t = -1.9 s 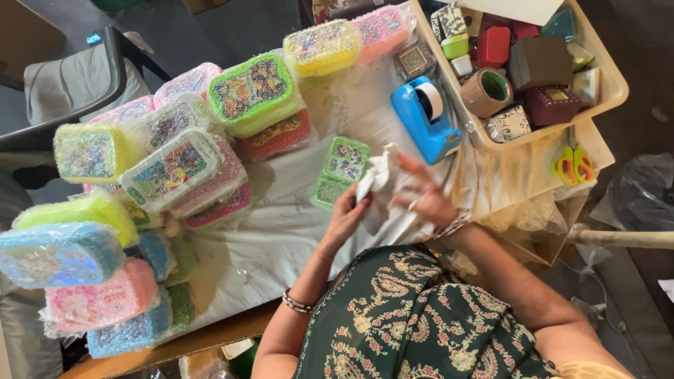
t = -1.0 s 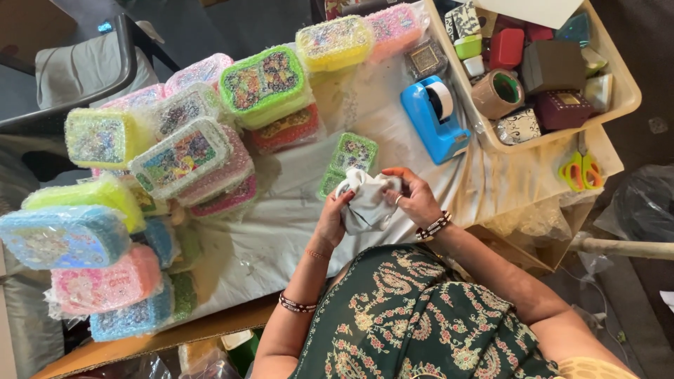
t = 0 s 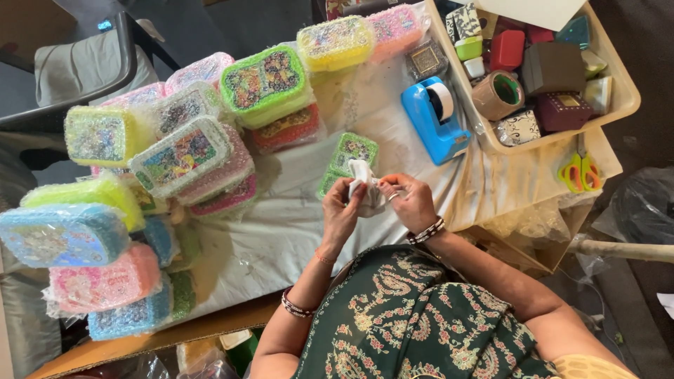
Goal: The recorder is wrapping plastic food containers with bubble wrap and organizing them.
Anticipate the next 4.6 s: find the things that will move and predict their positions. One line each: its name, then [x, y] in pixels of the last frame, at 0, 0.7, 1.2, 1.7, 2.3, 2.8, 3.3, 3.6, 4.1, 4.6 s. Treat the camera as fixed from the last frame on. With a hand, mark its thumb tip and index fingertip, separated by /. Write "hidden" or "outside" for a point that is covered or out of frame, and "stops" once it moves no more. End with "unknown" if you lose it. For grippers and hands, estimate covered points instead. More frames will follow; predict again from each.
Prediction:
white wiping cloth: [365, 189] [331, 183] [392, 199] [344, 176] [390, 152] [401, 171] stops
green bubble-wrapped lunch box: [350, 160] [350, 160] [350, 160] [355, 158] [355, 173] [327, 169] [155, 133] [182, 116] [187, 111] [214, 90]
left hand: [362, 186]/[362, 187] [321, 173]/[324, 174] [381, 193]/[389, 194] [360, 202]/[334, 175] [368, 209]/[343, 176] [332, 212]/[302, 179] [180, 178]/[126, 146] [169, 153]/[159, 122] [186, 132]/[165, 109] [213, 125]/[216, 110]
right hand: [381, 185]/[380, 183] [496, 248]/[492, 242] [391, 207]/[384, 182] [358, 182]/[345, 169] [402, 168]/[394, 152] [418, 190]/[407, 171] [415, 187]/[408, 170] [420, 191]/[408, 169] [418, 192]/[408, 172] [413, 189]/[405, 171]

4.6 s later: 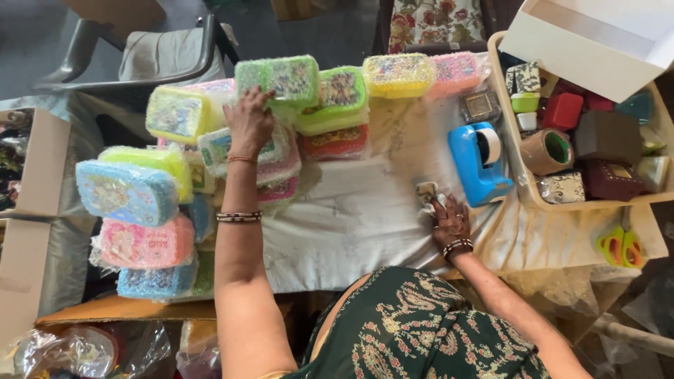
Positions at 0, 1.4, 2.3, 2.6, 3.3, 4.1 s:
white wiping cloth: [429, 196] [428, 194] [430, 277] [437, 200] [485, 286] [477, 214]
left hand: [269, 112]/[276, 99] [256, 242]/[232, 238] [330, 216]/[316, 196] [332, 212]/[319, 193] [365, 204]/[349, 185] [420, 264]/[414, 239]
right hand: [439, 217]/[434, 198] [432, 212]/[432, 196] [452, 291]/[434, 288] [447, 216]/[439, 211] [494, 303]/[481, 291] [470, 230]/[469, 211]

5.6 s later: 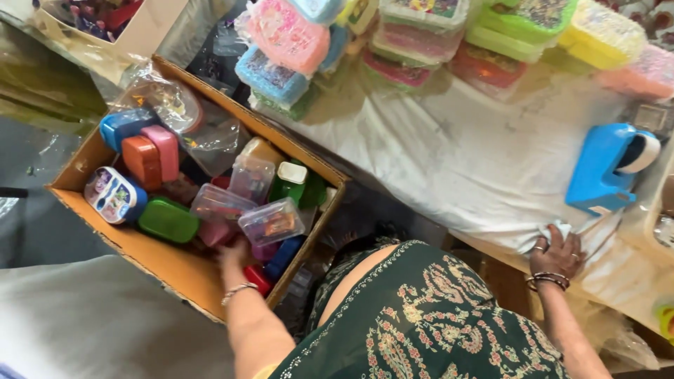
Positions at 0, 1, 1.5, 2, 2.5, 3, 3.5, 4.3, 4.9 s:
red lunch box with white cartoon lid: [256, 279] [237, 207] [408, 136] [434, 125] stops
clear plastic box with orange contents: [272, 223] [272, 223] [272, 223] [293, 220] [277, 183] [281, 166] [215, 152] [165, 357] hidden
left hand: [244, 234]/[213, 244] [239, 199]/[222, 165] [361, 138]/[357, 115] [302, 224]/[288, 198] [269, 173]/[264, 166] [265, 157]/[263, 151] [189, 157]/[197, 152] [133, 360]/[154, 364] [218, 196]/[204, 180]

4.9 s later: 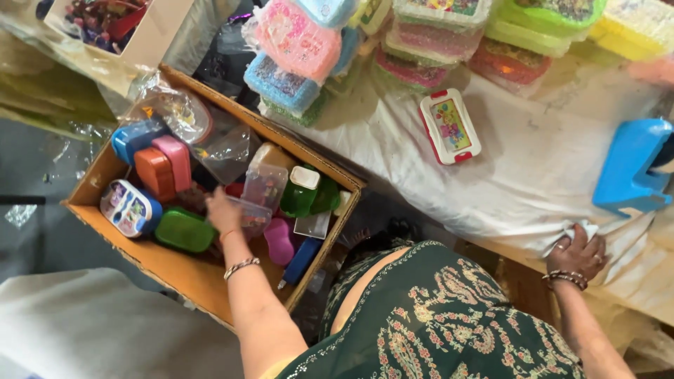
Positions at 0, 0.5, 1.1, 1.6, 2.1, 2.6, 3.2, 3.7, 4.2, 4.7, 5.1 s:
white wiping cloth: [579, 231] [583, 240] [582, 233] [579, 222] [578, 216] [581, 217] [578, 220] [580, 215] [579, 209] [562, 226] [560, 219]
clear plastic box with pinkish contents: [249, 215] [246, 213] [269, 193] [243, 193] [195, 356] hidden hidden hidden hidden hidden hidden
clear plastic box: [264, 185] [264, 185] [272, 176] [181, 205] [149, 372] hidden hidden hidden hidden hidden hidden
pink rectangular lunch box: [174, 161] [174, 161] [174, 161] [174, 161] [174, 161] [174, 161] [174, 161] [174, 161] [174, 161] [163, 135] [161, 132]
orange lunch box: [155, 174] [155, 174] [155, 174] [155, 174] [155, 174] [155, 174] [155, 174] [155, 174] [155, 174] [140, 157] [138, 142]
left hand: [233, 200]/[219, 185] [241, 226]/[236, 214] [281, 197]/[245, 165] [205, 204]/[160, 220] [156, 354]/outside [171, 281]/[148, 295] [219, 223]/[207, 228] [187, 214]/[165, 228] [169, 159]/[142, 147] [180, 153]/[145, 131] [182, 155]/[146, 141]
right hand: [566, 239]/[576, 229] [566, 245]/[576, 236] [569, 241]/[577, 232] [562, 231]/[573, 221] [563, 226]/[574, 216] [566, 228]/[575, 218] [563, 227]/[576, 211] [563, 222]/[576, 211] [566, 218]/[581, 201] [548, 236]/[563, 217] [547, 229]/[557, 213]

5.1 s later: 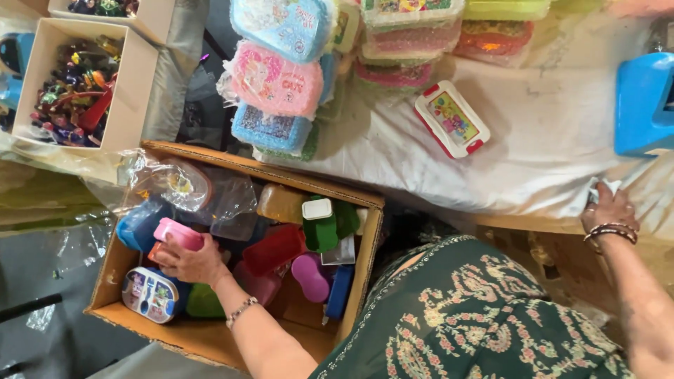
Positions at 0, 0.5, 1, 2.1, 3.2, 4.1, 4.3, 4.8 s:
white wiping cloth: [605, 189] [611, 185] [613, 186] [619, 188] [612, 181] [619, 189] stops
pink rectangular lunch box: [179, 235] [271, 166] [401, 106] [393, 114] stops
orange lunch box: [161, 253] [275, 198] [396, 139] [385, 149] stops
empty translucent plastic box: [235, 219] [235, 219] [235, 219] [253, 206] hidden hidden hidden hidden
red plastic container: [274, 248] [274, 248] [274, 248] [274, 248] [274, 248] [283, 268] [284, 276] [284, 276]
left hand: [204, 236]/[168, 236] [261, 195]/[223, 182] [370, 135]/[354, 123] [271, 219]/[255, 224] outside [298, 263]/[284, 269] [313, 259]/[299, 268] [315, 266]/[286, 263]
right hand: [593, 204]/[599, 183] [597, 197]/[603, 179] [600, 197]/[606, 181] [603, 196]/[612, 181] [601, 196]/[608, 184] [606, 204]/[612, 192] stops

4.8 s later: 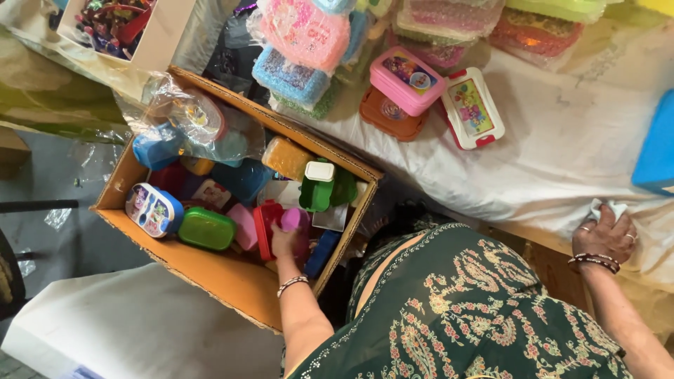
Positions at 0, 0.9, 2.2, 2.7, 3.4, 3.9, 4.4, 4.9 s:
white wiping cloth: [608, 210] [590, 216] [576, 207] [587, 215] [499, 143] [491, 154] [531, 137] [543, 140]
red lunch box with white cartoon lid: [472, 108] [472, 108] [442, 103] [442, 115] stops
magenta peanut-shaped lunch box: [295, 226] [479, 172] [517, 154] [529, 158] [528, 151] [525, 158] [500, 157] [506, 152]
left hand: [300, 227]/[273, 219] [464, 156]/[474, 160] [472, 148]/[459, 137] [516, 184]/[513, 136] [490, 174]/[499, 138] [491, 176]/[495, 140] [502, 179]/[500, 132] [499, 177]/[497, 128]
right hand: [593, 221]/[602, 213] [579, 223]/[589, 213] [559, 222]/[569, 201] [571, 228]/[581, 212] [481, 172]/[487, 139] [485, 176]/[485, 148] [520, 157]/[526, 132] [530, 161]/[540, 134]

